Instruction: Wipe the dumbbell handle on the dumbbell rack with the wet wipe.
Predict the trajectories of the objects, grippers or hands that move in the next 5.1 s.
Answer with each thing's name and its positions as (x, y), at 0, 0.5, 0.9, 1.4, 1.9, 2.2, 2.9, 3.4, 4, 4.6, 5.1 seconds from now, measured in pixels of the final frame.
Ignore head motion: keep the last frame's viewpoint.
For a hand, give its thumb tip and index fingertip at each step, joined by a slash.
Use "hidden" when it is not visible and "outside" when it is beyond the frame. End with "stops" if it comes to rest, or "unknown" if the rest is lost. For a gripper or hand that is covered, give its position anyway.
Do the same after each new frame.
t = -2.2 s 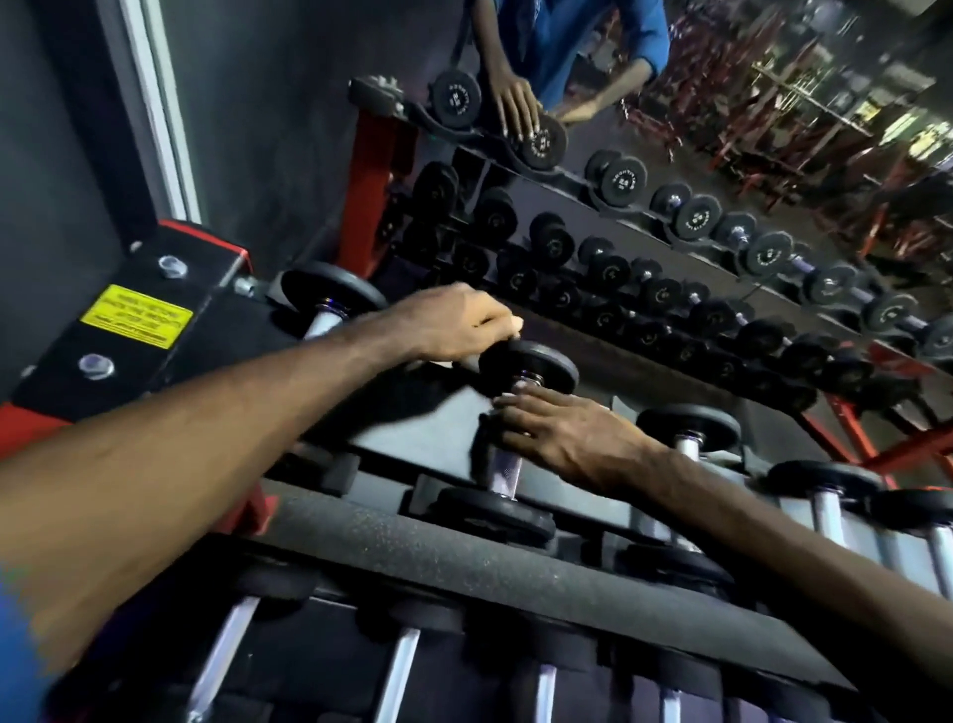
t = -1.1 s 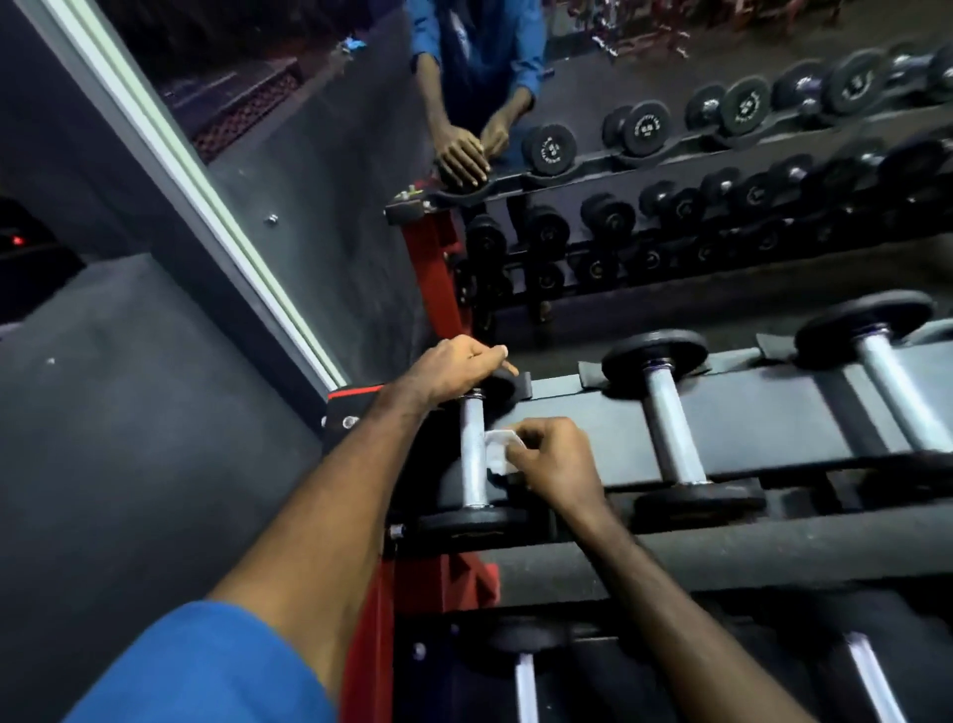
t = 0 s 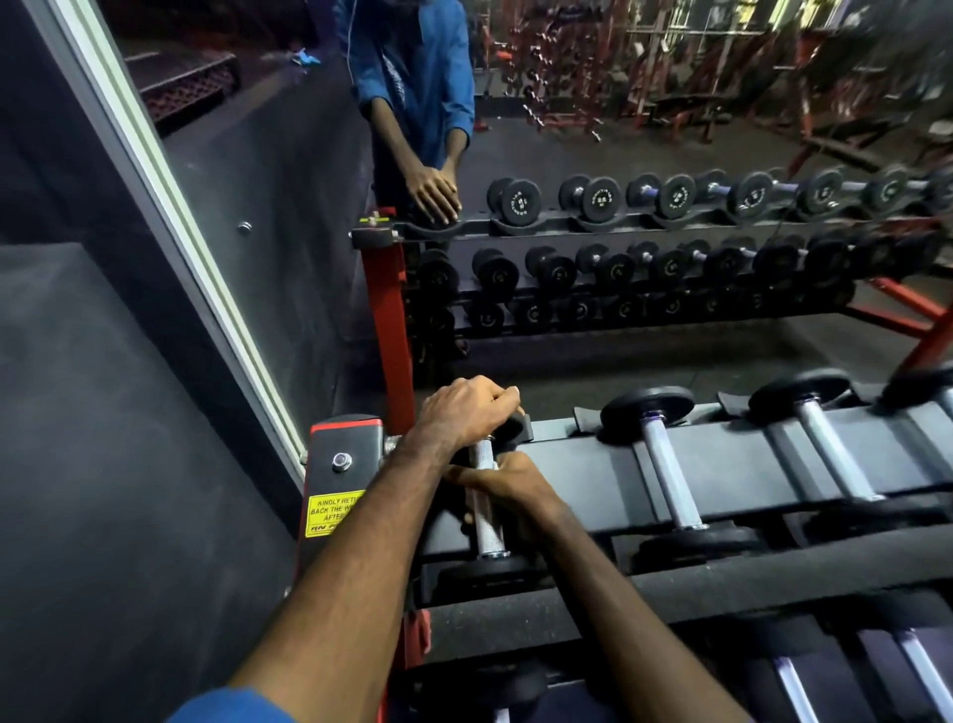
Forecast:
white wet wipe: (492, 497) (490, 494) (488, 492) (495, 478) (489, 490) (492, 470) (485, 461) (485, 475) (478, 481) (478, 505) (490, 475)
right hand: (445, 479)/(468, 491) (463, 508)/(466, 507) (488, 508)/(472, 501) (493, 474)/(477, 480) (488, 481)/(476, 493) (491, 466)/(474, 469) (483, 452)/(488, 476) (479, 470)/(495, 491) (456, 463)/(465, 475) (458, 496)/(467, 508) (484, 467)/(490, 478)

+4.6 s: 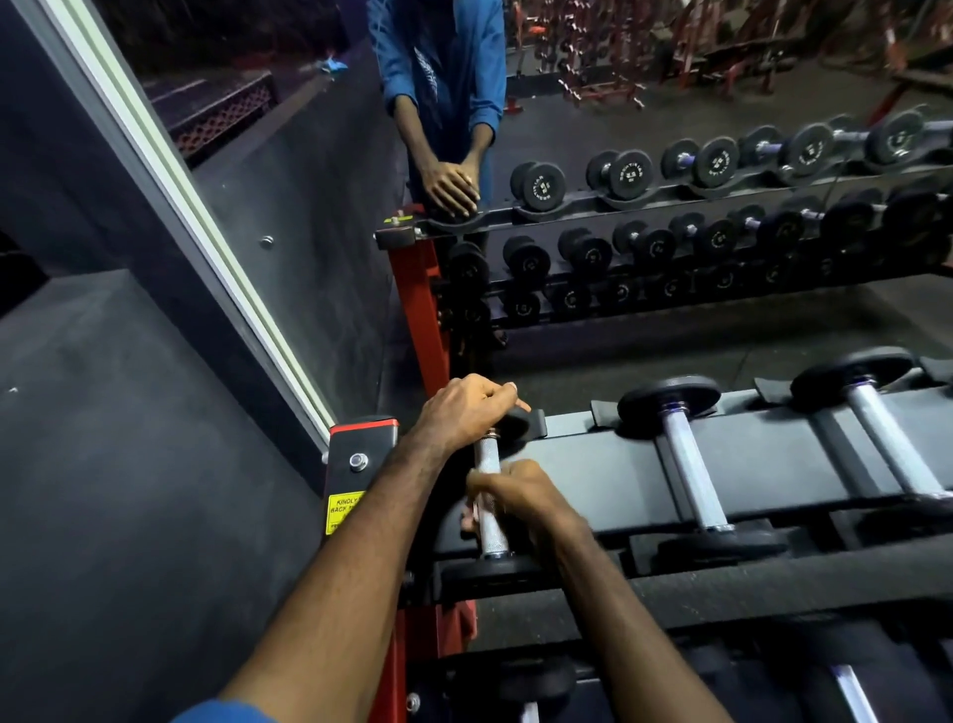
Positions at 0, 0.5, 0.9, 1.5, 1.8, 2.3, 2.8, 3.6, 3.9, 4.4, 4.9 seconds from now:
white wet wipe: (485, 502) (495, 473) (487, 498) hidden hidden hidden hidden (491, 469) (487, 474) (497, 467) (511, 500)
right hand: (465, 493)/(476, 505) (490, 464)/(494, 476) (492, 491)/(506, 484) (504, 507)/(467, 498) (504, 524)/(476, 524) (486, 497)/(485, 496) (517, 469)/(478, 467) (487, 485)/(475, 470) (470, 476)/(467, 470) (480, 453)/(475, 457) (516, 509)/(498, 502)

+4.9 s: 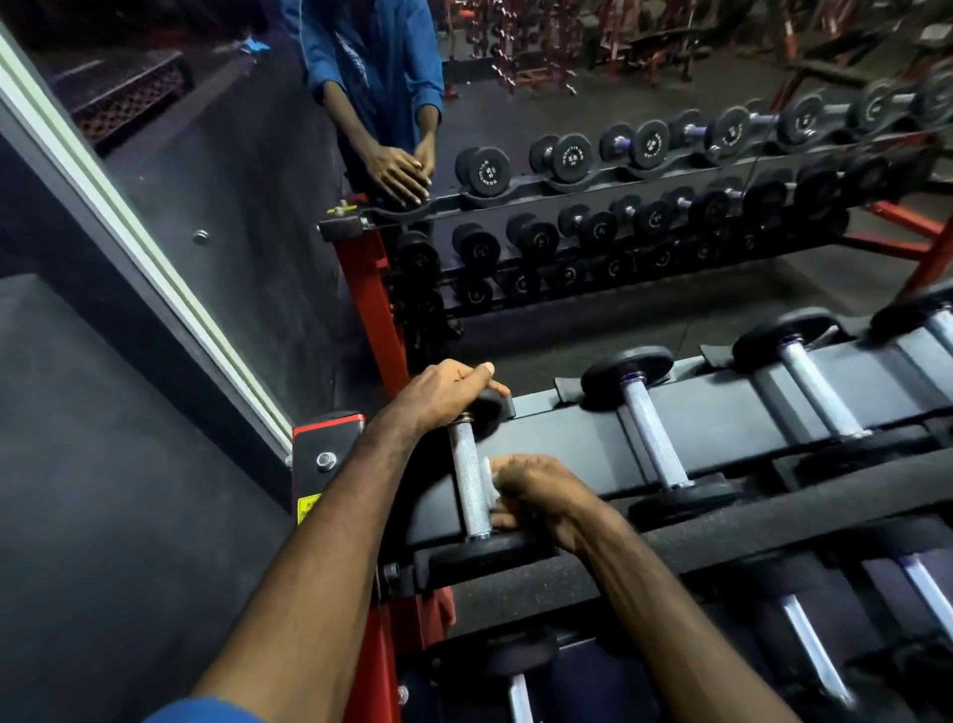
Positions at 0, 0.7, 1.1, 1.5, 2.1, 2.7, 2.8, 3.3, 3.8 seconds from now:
white wet wipe: (488, 482) (518, 493) (618, 580) outside outside (522, 709) outside (513, 696) outside
left hand: (491, 362)/(506, 391) (496, 362)/(499, 380) (601, 509)/(597, 515) (553, 639)/(551, 634) (558, 642)/(554, 633) (553, 631)/(558, 620) stops
right hand: (494, 490)/(476, 485) (527, 492)/(529, 483) (618, 578)/(625, 578) outside outside/(535, 719) (530, 697)/(525, 712) outside (523, 702)/(513, 701) (528, 719)/outside

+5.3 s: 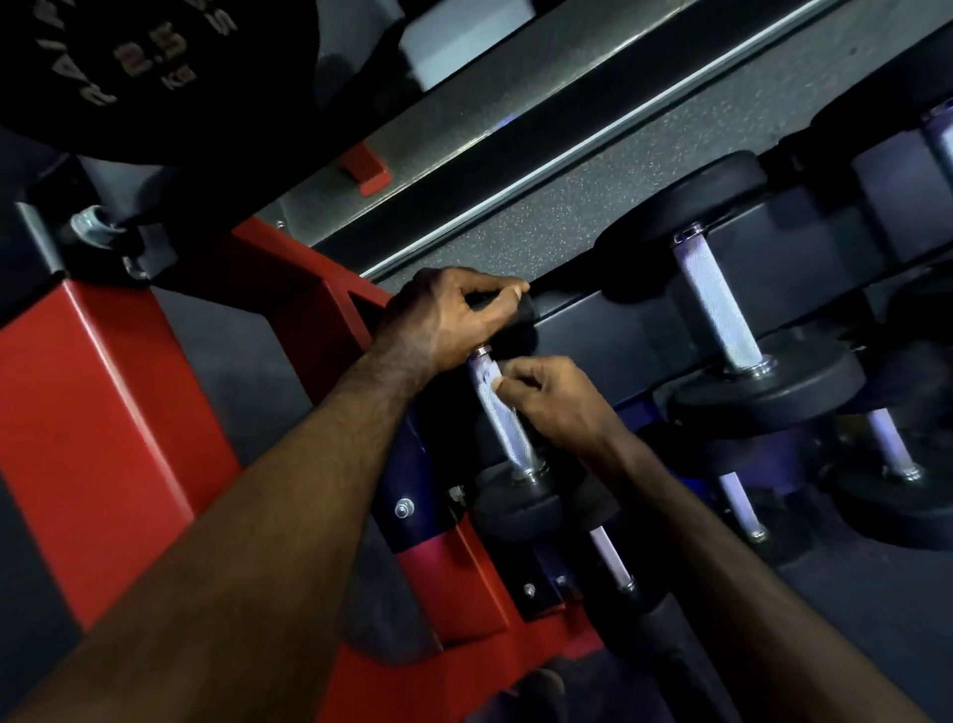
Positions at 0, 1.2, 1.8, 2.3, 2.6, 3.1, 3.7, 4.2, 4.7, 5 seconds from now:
white wet wipe: (493, 380) (506, 430) (486, 398) (499, 427) (495, 389) (481, 417) (494, 427) (505, 436) (497, 413) (512, 438)
right hand: (493, 389)/(508, 400) (496, 461)/(502, 451) (494, 393)/(497, 384) (501, 419)/(507, 405) (510, 393)/(516, 403) (476, 433)/(475, 426) (464, 393)/(472, 384) (495, 460)/(508, 450) (502, 411)/(529, 399) (526, 431)/(524, 426)

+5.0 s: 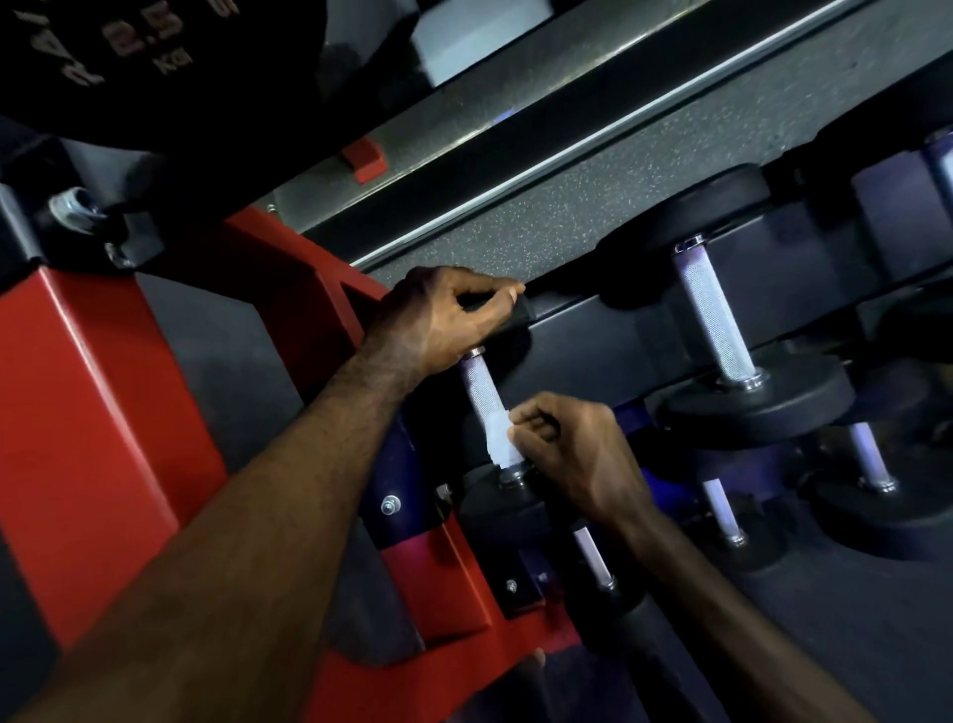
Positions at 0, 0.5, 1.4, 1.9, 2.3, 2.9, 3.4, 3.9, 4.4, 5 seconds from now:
white wet wipe: (503, 440) (499, 420) (599, 357) (715, 286) (700, 285) (707, 312) (703, 266) (718, 302) (736, 316) hidden
left hand: (514, 285)/(523, 278) (514, 284)/(523, 280) (548, 288)/(557, 212) (801, 167)/(763, 172) (799, 150)/(779, 156) (799, 151)/(778, 154) (787, 155)/(775, 157) stops
right hand: (518, 434)/(516, 428) (497, 439)/(511, 423) (598, 359)/(603, 362) (736, 289)/(724, 288) (710, 294)/(689, 294) (719, 313)/(703, 317) (706, 263)/(704, 257) (718, 315)/(727, 306) (721, 322)/(725, 327) (677, 300)/(680, 314)

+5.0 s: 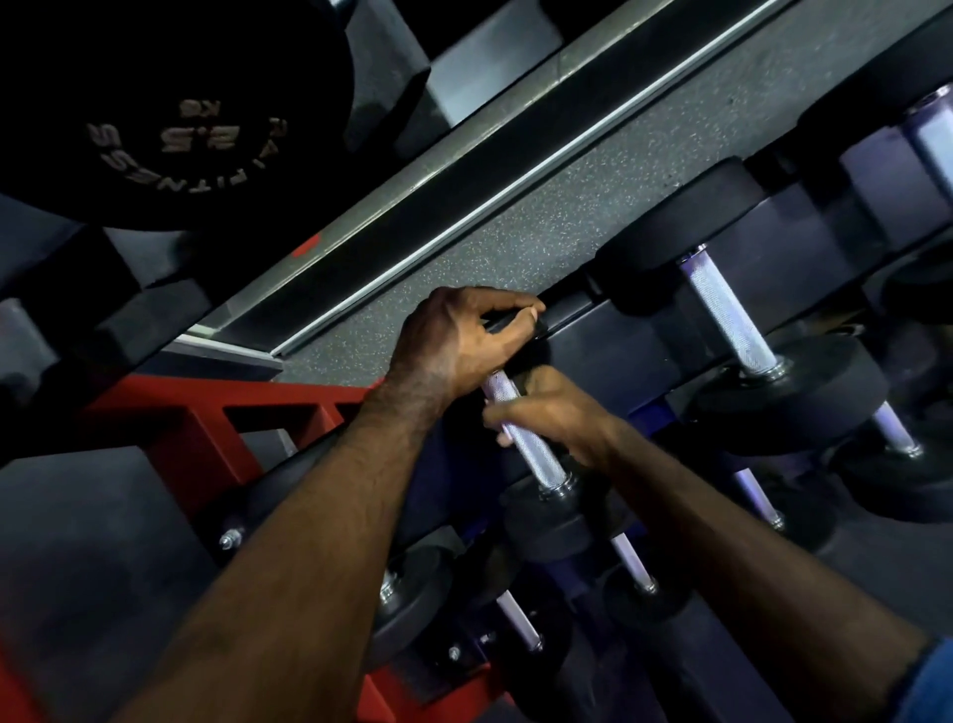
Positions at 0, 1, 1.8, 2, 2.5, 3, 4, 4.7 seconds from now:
white wet wipe: hidden (513, 419) (504, 405) (529, 447) (516, 434) (510, 403) (503, 408) (509, 435)
right hand: (488, 422)/(501, 428) (499, 448)/(521, 431) (494, 403)/(516, 391) (523, 463)/(542, 439) (511, 444)/(530, 420) (515, 409)/(516, 399) (488, 420)/(527, 387) (493, 446)/(543, 423)

